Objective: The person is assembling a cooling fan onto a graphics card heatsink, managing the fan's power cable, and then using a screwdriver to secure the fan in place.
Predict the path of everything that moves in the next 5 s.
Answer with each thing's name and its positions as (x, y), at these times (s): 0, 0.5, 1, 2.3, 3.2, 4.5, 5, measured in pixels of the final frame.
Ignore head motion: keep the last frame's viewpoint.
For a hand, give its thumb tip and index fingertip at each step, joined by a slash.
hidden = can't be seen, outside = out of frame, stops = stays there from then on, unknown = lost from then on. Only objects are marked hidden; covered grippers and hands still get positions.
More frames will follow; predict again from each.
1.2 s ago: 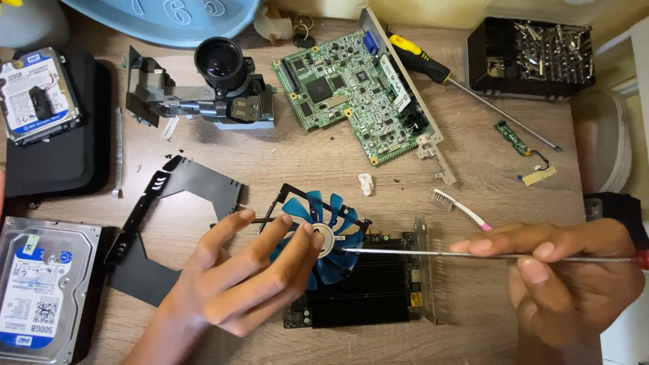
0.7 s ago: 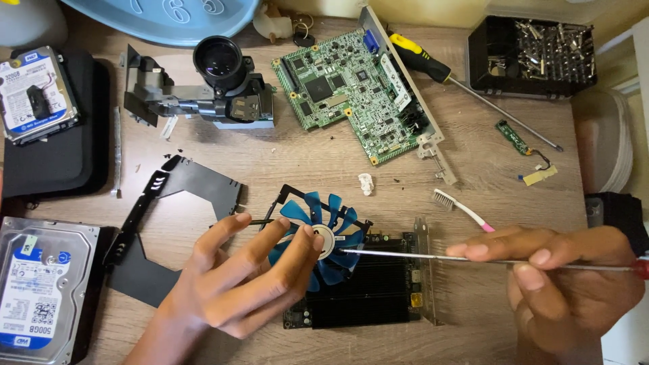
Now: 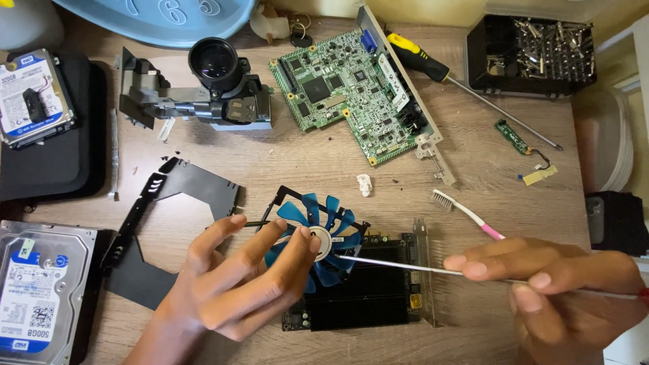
blue cooling fan: (317, 243) (317, 244) (318, 243) (341, 279) (336, 281) (304, 260) (323, 283)
long red-handled screwdriver: (505, 279) (505, 277) (507, 297) (559, 318) (542, 327) (547, 193) (557, 214)
tiny black screw: (394, 180) (394, 180) (394, 180) (394, 180) (394, 180) (399, 179) (403, 197)
left hand: (315, 240)/(307, 262) (304, 246)/(307, 264) (311, 245)/(316, 260) (338, 287)/(330, 296) (339, 284)/(322, 304) (301, 243)/(292, 272) (328, 272)/(317, 293)
right hand: (525, 284)/(547, 281) (525, 281)/(547, 281) (512, 304)/(520, 294) (520, 309)/(497, 292) (573, 335)/(560, 327) (521, 188)/(516, 184) (599, 215)/(594, 205)

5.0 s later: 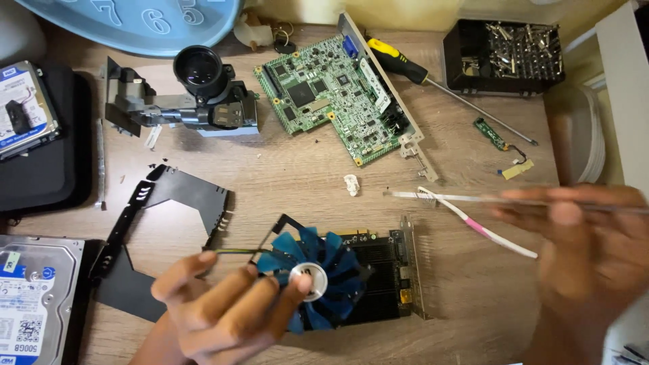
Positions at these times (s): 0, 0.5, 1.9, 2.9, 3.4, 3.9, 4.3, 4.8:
blue cooling fan: (308, 280) (329, 296) (328, 287) stops
long red-handled screwdriver: (527, 203) (506, 274) (488, 263) (485, 258) (486, 248) (488, 247) (489, 242) (486, 248)
tiny black screw: (385, 194) (356, 287) (333, 265) (331, 264) (333, 262) stops
left hand: (313, 269)/(303, 290) (334, 303)/(306, 309) (327, 293)/(322, 297) (329, 292)/(315, 302) (331, 291)/(316, 302) (328, 289)/(310, 304) (330, 290)/(329, 304) (335, 292)/(328, 297)
right hand: (565, 201)/(560, 192) (616, 269)/(584, 252) (529, 253)/(518, 249) (522, 248)/(514, 243) (522, 240)/(520, 231) (530, 248)/(533, 227) (533, 241)/(530, 227) (523, 245)/(523, 236)

